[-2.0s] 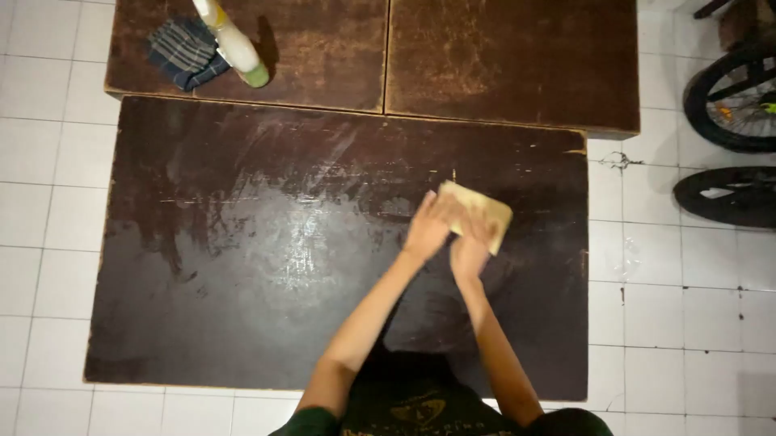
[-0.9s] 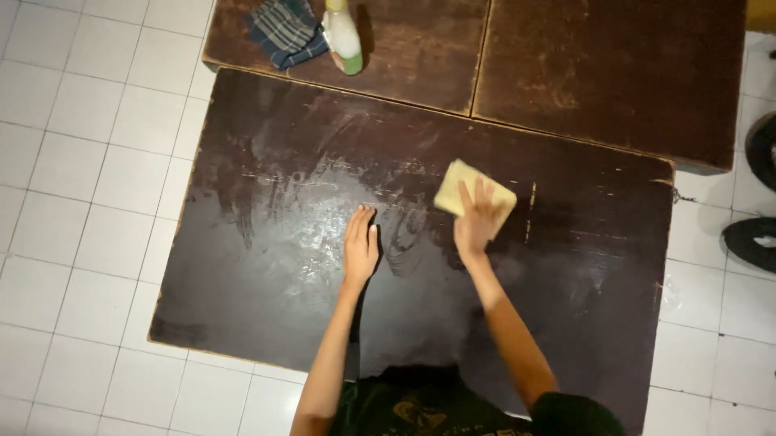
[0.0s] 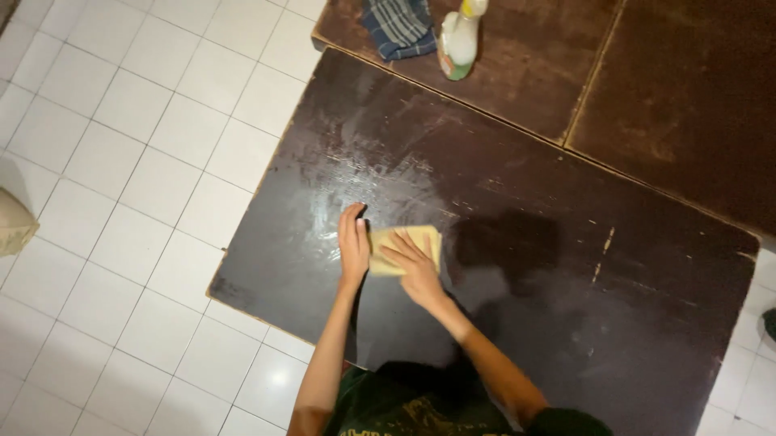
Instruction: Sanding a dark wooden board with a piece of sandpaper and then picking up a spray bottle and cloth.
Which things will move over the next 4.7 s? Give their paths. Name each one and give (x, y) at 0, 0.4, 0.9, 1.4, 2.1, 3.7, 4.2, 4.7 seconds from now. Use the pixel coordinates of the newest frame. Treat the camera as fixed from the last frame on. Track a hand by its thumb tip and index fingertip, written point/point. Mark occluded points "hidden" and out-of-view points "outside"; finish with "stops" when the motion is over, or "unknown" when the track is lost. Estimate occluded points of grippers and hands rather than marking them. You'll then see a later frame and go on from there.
folded yellow cloth: (405, 251) (494, 187) (409, 227) (404, 203) (494, 198) (335, 151) (351, 182) (326, 199)
left hand: (359, 219)/(364, 205) (367, 220)/(371, 210) (366, 223)/(365, 210) (364, 223)/(362, 208) (367, 224)/(367, 209) (252, 175)/(255, 156) (240, 181)/(245, 156) (235, 180)/(245, 157)
right hand: (405, 272)/(379, 248) (485, 189)/(489, 167) (426, 239)/(415, 209) (398, 221)/(382, 194) (484, 201)/(494, 187) (323, 166)/(320, 134) (333, 196)/(328, 167) (318, 205)/(314, 180)

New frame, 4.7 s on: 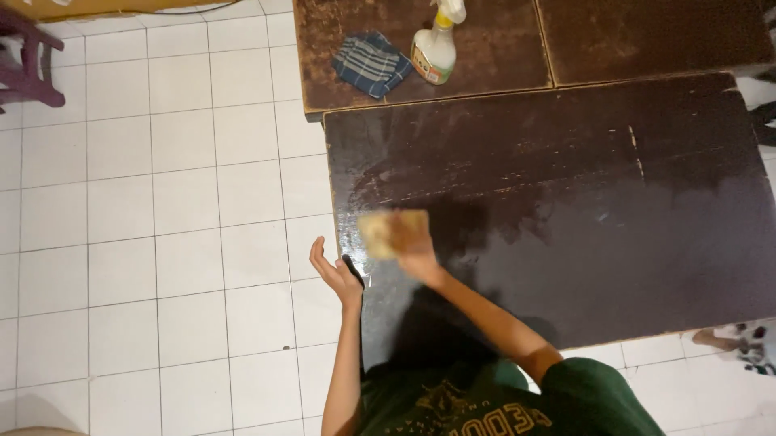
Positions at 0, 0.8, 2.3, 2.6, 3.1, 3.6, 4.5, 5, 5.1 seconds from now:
folded yellow cloth: (393, 234) (389, 241) (394, 271) (362, 266) (424, 239) (451, 249) (408, 268) (531, 221) (547, 204)
left hand: (334, 259)/(321, 237) (341, 296)/(335, 279) (313, 304)/(336, 281) (309, 303)/(333, 281) (325, 299)/(337, 280) (334, 297)/(341, 280) (343, 297)/(341, 282) (383, 296)/(370, 277) (398, 294)/(385, 275)
right hand: (388, 244)/(374, 225) (407, 251)/(394, 249) (409, 272)/(393, 268) (367, 284)/(345, 274) (426, 260)/(402, 250) (448, 267)/(428, 253) (416, 279)/(402, 263) (524, 242)/(510, 225) (535, 220)/(528, 192)

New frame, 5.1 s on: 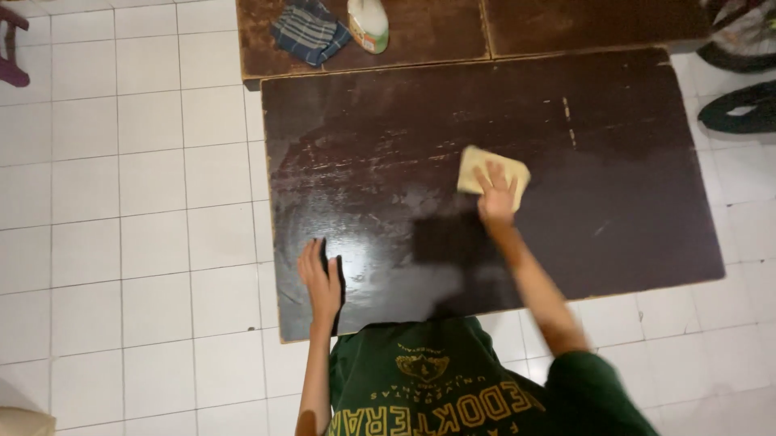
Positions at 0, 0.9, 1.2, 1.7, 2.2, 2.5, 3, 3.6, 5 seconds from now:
folded yellow cloth: (492, 178) (427, 221) (494, 199) (477, 240) (498, 218) (499, 154) (453, 228) (392, 239) (324, 301)
left hand: (332, 258)/(320, 240) (400, 263)/(386, 246) (404, 257)/(392, 243) (409, 254)/(400, 244) (454, 228)/(440, 211) (438, 230)/(429, 216) (381, 251)/(380, 241) (329, 251)/(330, 243) (244, 313)/(271, 286)
right hand: (481, 194)/(474, 166) (434, 237)/(408, 229) (503, 214)/(475, 210) (486, 256)/(459, 249) (503, 231)/(478, 226) (494, 174)/(480, 151) (465, 237)/(437, 233) (400, 243)/(373, 229) (325, 324)/(303, 319)

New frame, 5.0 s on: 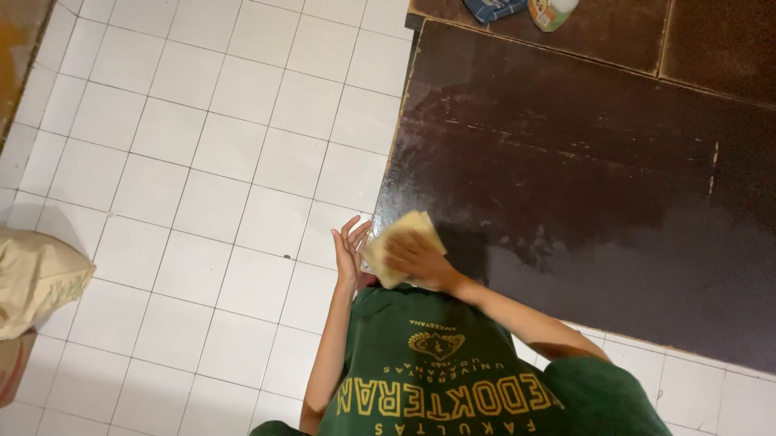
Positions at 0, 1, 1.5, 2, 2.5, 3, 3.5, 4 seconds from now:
folded yellow cloth: (403, 247) (392, 252) (441, 221) (487, 207) (499, 202) (506, 250) (442, 256) (395, 247)
left hand: (329, 229)/(357, 215) (330, 229)/(357, 214) (406, 237)/(403, 219) (417, 242)/(409, 226) (434, 254)/(431, 237) (426, 265)/(424, 252) (389, 276)/(372, 264) (364, 282)/(350, 270)
right hand: (395, 269)/(378, 256) (392, 270)/(372, 255) (440, 239)/(422, 232) (475, 227)/(462, 206) (494, 226)/(481, 203) (519, 246)/(494, 248) (452, 259)/(426, 260) (408, 260)/(379, 265)

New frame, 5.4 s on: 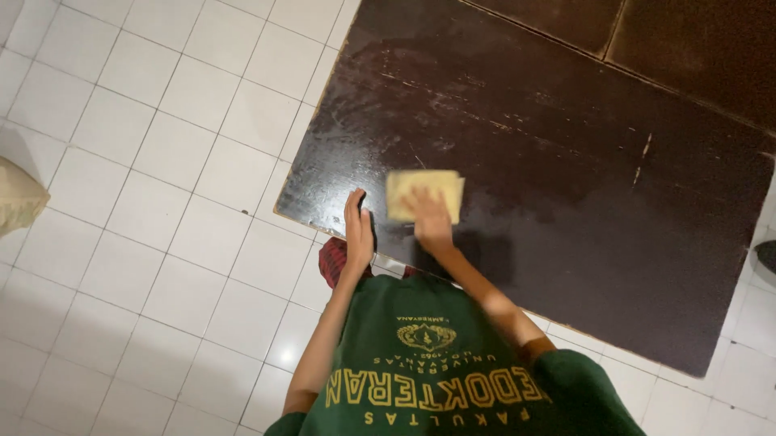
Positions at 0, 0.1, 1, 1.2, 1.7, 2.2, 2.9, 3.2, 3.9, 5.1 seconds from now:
folded yellow cloth: (424, 196) (425, 220) (363, 218) (304, 203) (345, 195) (323, 169) (338, 107) (308, 170) (305, 149) outside
left hand: (362, 211)/(364, 194) (360, 211)/(363, 195) (277, 237)/(275, 224) (261, 227)/(270, 217) (265, 210)/(275, 200) (251, 198)/(271, 190) (259, 176)/(283, 173) (251, 171)/(281, 178) (270, 146)/(292, 153) (329, 65)/(329, 60)
right hand: (425, 217)/(405, 198) (428, 240)/(404, 229) (363, 234)/(335, 231) (310, 215)/(278, 210) (360, 195)/(348, 187) (333, 184)/(314, 176) (350, 120)/(331, 104) (317, 178)/(294, 174) (331, 156)/(306, 142) (391, 8)/(390, 1)

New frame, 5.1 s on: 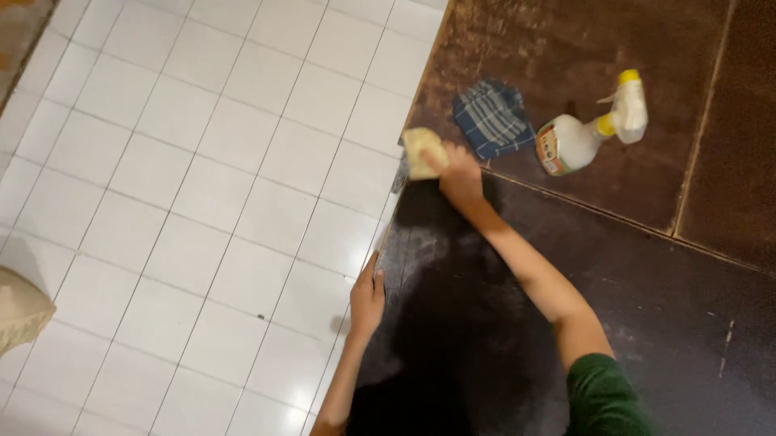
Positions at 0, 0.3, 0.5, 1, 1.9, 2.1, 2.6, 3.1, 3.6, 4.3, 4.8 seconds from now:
folded yellow cloth: (424, 154) (397, 253) (434, 159) (424, 170) (425, 164) (394, 262) (391, 265) (395, 264) (390, 273) (431, 161) (425, 214)
left hand: (379, 269)/(375, 252) (369, 279)/(372, 271) (370, 277)/(374, 263) (372, 269)/(375, 253) (371, 268)/(375, 255) (370, 267)/(373, 253) (368, 271)/(372, 257) (366, 271)/(372, 255) (362, 271)/(371, 256) (363, 271)/(372, 258) (347, 348)/(347, 328)
right hand: (436, 175)/(434, 167) (419, 247)/(401, 246) (430, 189)/(424, 171) (429, 192)/(425, 183) (428, 184)/(423, 175) (409, 258)/(394, 250) (408, 264)/(394, 255) (413, 272)/(406, 266) (415, 275)/(400, 268) (435, 184)/(431, 171) (426, 238)/(427, 224)

